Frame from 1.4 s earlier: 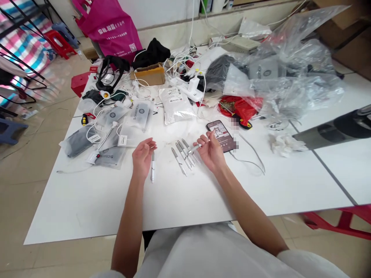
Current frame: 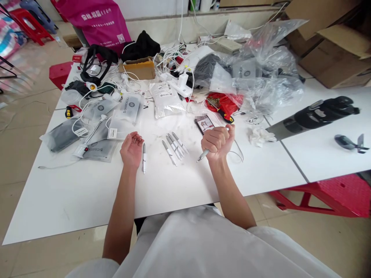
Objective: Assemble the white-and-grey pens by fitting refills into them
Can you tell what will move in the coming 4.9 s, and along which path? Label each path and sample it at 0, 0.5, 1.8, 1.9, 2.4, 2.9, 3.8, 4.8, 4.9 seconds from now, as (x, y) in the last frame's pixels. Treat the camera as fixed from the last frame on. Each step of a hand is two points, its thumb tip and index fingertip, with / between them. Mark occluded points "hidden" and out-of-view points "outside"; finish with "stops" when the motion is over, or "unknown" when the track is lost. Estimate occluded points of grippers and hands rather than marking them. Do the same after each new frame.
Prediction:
white-and-grey pen: (212, 145) (182, 167) (148, 156) (146, 158) (153, 159) (157, 160) (147, 161) stops
white-and-grey pen: (144, 158) (144, 158) (142, 166) (140, 168) (145, 163) (151, 158) (145, 165) stops
white-and-grey pen: (180, 143) (180, 143) (180, 143) (180, 143) (180, 143) (177, 132) (145, 148) (153, 147) (150, 149)
white-and-grey pen: (169, 153) (169, 153) (169, 153) (169, 153) (164, 146) stops
left hand: (129, 134)/(135, 133) (157, 154)/(169, 161) (151, 146)/(151, 141) (150, 147)/(151, 139) (152, 146)/(152, 138) (154, 148)/(152, 146) (139, 133)/(145, 134) (152, 141)/(156, 141) (149, 138)/(154, 140)
right hand: (231, 123)/(225, 140) (181, 176)/(181, 176) (152, 171)/(149, 164) (156, 167)/(155, 159) (173, 152)/(173, 151) (179, 137)/(181, 135) (173, 147)/(172, 142) (190, 148)/(202, 139) (183, 150)/(190, 141)

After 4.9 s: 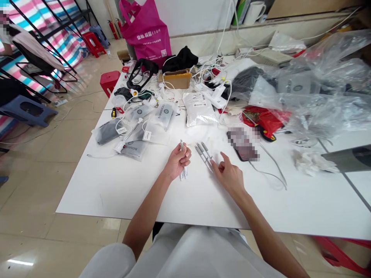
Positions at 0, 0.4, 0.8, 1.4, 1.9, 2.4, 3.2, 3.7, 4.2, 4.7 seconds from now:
white-and-grey pen: (183, 155) (185, 152) (192, 152) (196, 151) (198, 153) (197, 153) (197, 153) (190, 148) (193, 150) (195, 151)
left hand: (186, 146)/(189, 148) (185, 146)/(185, 144) (188, 148)/(189, 142) (192, 151)/(192, 146) (194, 152)/(193, 150) (196, 151)/(191, 154) (194, 150)/(190, 152) (181, 142)/(182, 143) (184, 144)/(185, 145) (187, 146)/(188, 147)
right hand: (213, 161)/(221, 153) (208, 160)/(208, 156) (200, 157)/(193, 156) (205, 158)/(200, 154) (204, 159)/(201, 155) (203, 159)/(201, 156) (203, 158)/(200, 152) (209, 157)/(200, 148) (206, 157)/(200, 149) (202, 158)/(201, 153)

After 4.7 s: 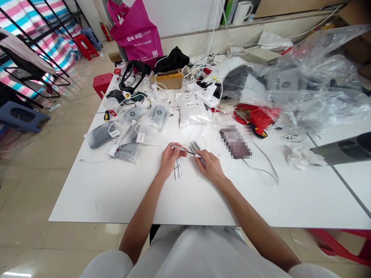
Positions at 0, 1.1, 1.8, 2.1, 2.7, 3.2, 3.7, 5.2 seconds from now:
left hand: (179, 147)/(181, 147) (192, 156)/(188, 153) (193, 157)/(191, 155) (193, 157)/(191, 156) (193, 158)/(191, 156) (189, 156)/(189, 155) (185, 152)/(185, 149) (180, 149)/(185, 146)
right hand: (196, 158)/(195, 153) (195, 160)/(191, 156) (196, 160)/(191, 156) (196, 160)/(191, 158) (195, 161)/(192, 159) (191, 164)/(191, 162) (193, 161)/(193, 161) (184, 177)/(178, 168)

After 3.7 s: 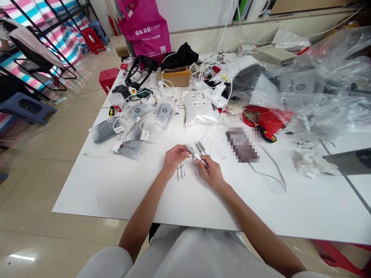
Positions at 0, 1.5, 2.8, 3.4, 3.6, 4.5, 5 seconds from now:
white-and-grey pen: (196, 156) (190, 154) (185, 164) stops
white-and-grey pen: (195, 166) (195, 166) (195, 166) (197, 157) (197, 157) (198, 157) (194, 158)
right hand: (197, 162)/(197, 162) (187, 178)/(181, 169) (187, 173)/(187, 167) (195, 164)/(199, 165) (196, 163)/(199, 165) (199, 163)/(194, 160) (195, 164)/(194, 169)

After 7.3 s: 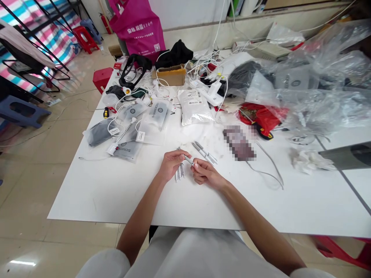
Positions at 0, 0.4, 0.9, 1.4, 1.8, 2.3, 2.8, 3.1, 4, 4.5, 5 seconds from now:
white-and-grey pen: (192, 163) (194, 164) (190, 160) (191, 158) (189, 159) (190, 156) (186, 153) (184, 151) (189, 154) stops
left hand: (185, 156)/(188, 155) (188, 157)/(194, 156) (190, 154)/(186, 156) (189, 154)/(187, 147) (190, 155)/(186, 152) (190, 155)/(185, 154) (181, 147)/(179, 148) (177, 145)/(175, 145) (185, 150)/(182, 147) (192, 157)/(189, 152) (192, 157)/(189, 155)
right hand: (195, 164)/(197, 172) (195, 161)/(201, 176) (192, 163)/(193, 170) (193, 161)/(192, 164) (192, 163)/(191, 162) (193, 160)/(192, 160) (194, 160)/(189, 154) (195, 160)/(188, 154) (192, 161)/(195, 160) stops

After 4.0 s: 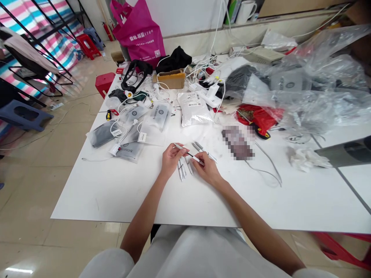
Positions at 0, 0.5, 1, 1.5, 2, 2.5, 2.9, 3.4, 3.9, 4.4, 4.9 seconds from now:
left hand: (186, 149)/(182, 147) (192, 155)/(189, 152) (192, 156)/(190, 155) (193, 157)/(190, 156) (192, 157)/(191, 156) (192, 156)/(191, 156) (192, 156)/(192, 155) (191, 155)/(191, 155) (190, 154)/(191, 152) (188, 154)/(191, 154) unknown
right hand: (192, 160)/(196, 159) (193, 159)/(192, 157) (192, 160)/(194, 159) (194, 160)/(193, 161) (193, 160)/(193, 160) (194, 160)/(192, 160) (193, 160)/(192, 159) (193, 161)/(190, 160) (193, 161)/(191, 159) (192, 163)/(191, 167) (187, 172)/(187, 159)

